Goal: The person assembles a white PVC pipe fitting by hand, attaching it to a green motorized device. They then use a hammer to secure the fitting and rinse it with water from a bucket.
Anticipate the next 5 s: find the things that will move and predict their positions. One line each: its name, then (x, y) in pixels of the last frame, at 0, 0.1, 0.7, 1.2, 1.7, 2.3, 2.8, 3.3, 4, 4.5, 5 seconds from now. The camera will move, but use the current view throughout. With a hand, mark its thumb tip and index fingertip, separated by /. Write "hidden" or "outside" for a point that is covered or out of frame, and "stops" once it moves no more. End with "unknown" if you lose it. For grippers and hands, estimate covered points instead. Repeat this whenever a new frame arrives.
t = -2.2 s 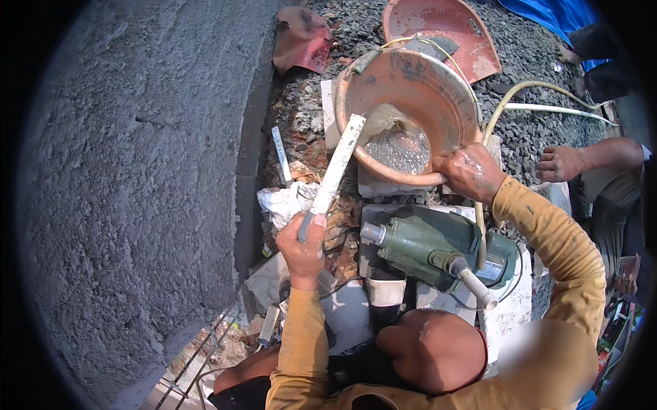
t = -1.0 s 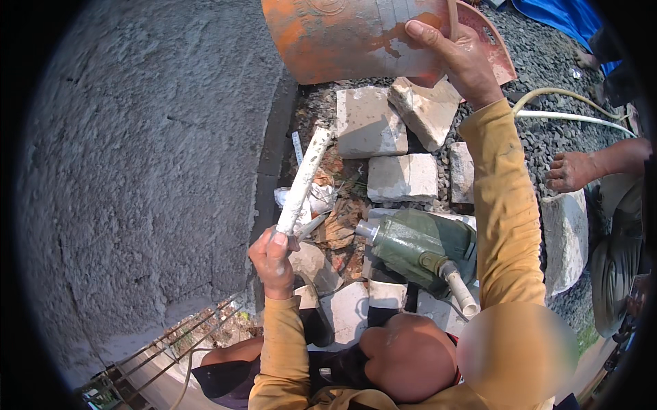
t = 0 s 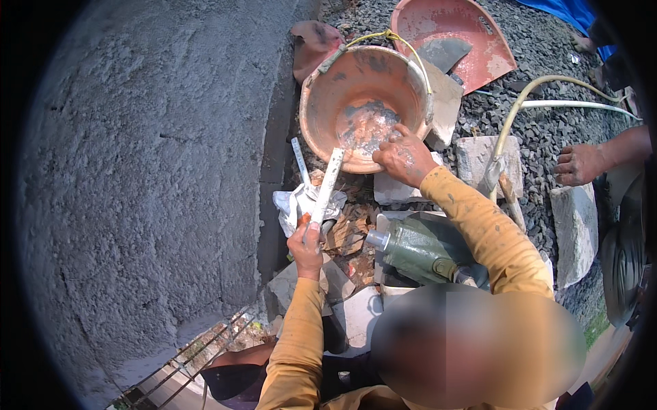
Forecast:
orange plastic bucket: (365, 109) (371, 107) (370, 106) (366, 105) (366, 110) (372, 108) (368, 108) (370, 106) (385, 107) (379, 107) (384, 109)
white PVC pipe with elbow fitting: (326, 190) (323, 180) (321, 180) (321, 183) (331, 184) (327, 176) (327, 175) (326, 171) (317, 151) (340, 155) (335, 157)
left hand: (313, 223)/(318, 229) (304, 218)/(312, 225) (303, 220)/(314, 230) (305, 225)/(313, 237) (315, 218)/(319, 230) (303, 217)/(314, 229) (307, 208)/(315, 223) (302, 210)/(312, 228) (270, 212)/(290, 229) (295, 203)/(311, 221) (299, 197)/(315, 218)
right hand: (388, 159)/(388, 161) (391, 157)/(390, 158) (391, 154)/(389, 157) (387, 159)/(386, 161) (384, 172)/(384, 174) (391, 163)/(390, 165) (388, 157)/(388, 159) (389, 158)/(387, 159) (402, 161)/(401, 162) (396, 160)/(396, 162) (401, 161)/(400, 162)

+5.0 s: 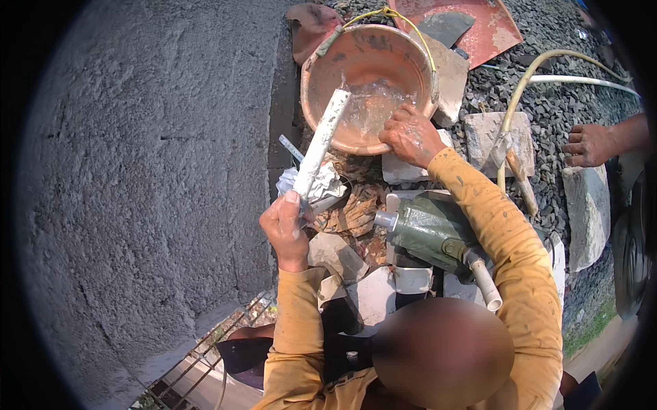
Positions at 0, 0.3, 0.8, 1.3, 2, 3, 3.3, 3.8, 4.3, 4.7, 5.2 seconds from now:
orange plastic bucket: (370, 89) (352, 89) (357, 87) (364, 88) (349, 91) (362, 90) (357, 92) (354, 93) (364, 94) (355, 96) (356, 92)
white PVC pipe with elbow fitting: (319, 147) (312, 164) (315, 152) (322, 152) (326, 164) (319, 143) (323, 164) (309, 151) (276, 145) (325, 167) (329, 155)
left hand: (287, 193)/(306, 212) (297, 202)/(308, 213) (292, 196)/(304, 210) (296, 198)/(306, 215) (307, 203)/(315, 218) (288, 189)/(303, 205) (300, 204)/(312, 216) (286, 192)/(301, 210) (229, 214)/(257, 230) (302, 202)/(313, 217) (306, 191)/(316, 204)
right hand: (393, 142)/(392, 143) (379, 139)/(378, 141) (381, 140)/(380, 140) (388, 141)/(387, 141) (376, 143)/(376, 144) (384, 145)/(383, 145) (379, 145)/(379, 146) (378, 145)/(379, 148) (385, 148)/(387, 149) (376, 156)/(379, 157) (377, 146)/(380, 149)

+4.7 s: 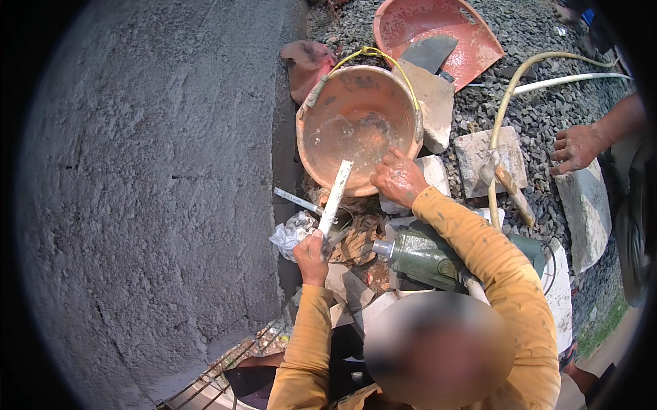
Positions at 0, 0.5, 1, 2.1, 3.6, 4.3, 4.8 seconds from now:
orange plastic bucket: (359, 130) (360, 126) (360, 130) (374, 129) (363, 129) stops
white PVC pipe with elbow fitting: (335, 198) (338, 187) (321, 185) (316, 177) (333, 191) (312, 180) (317, 185)
left hand: (314, 230)/(325, 244) (318, 220)/(327, 232) (296, 225)/(308, 240) (266, 234)/(289, 245) (312, 224)/(323, 239) (276, 229)/(296, 245) (291, 224)/(306, 237)
right hand: (381, 185)/(384, 186) (381, 176)/(385, 179) (383, 179)/(385, 182) (394, 181)/(396, 183) (386, 180)/(390, 182) stops

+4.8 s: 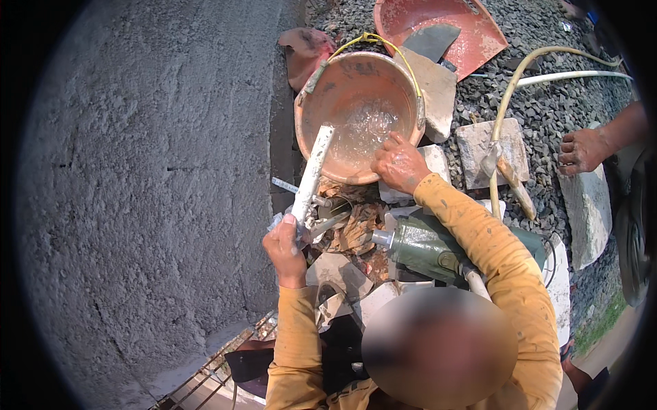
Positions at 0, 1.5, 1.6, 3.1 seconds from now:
white PVC pipe with elbow fitting: (311, 175) (335, 191) (330, 190) (318, 187)
left hand: (285, 217)/(301, 230) (309, 216)/(316, 231) (304, 219)/(313, 233) (294, 225)/(306, 237)

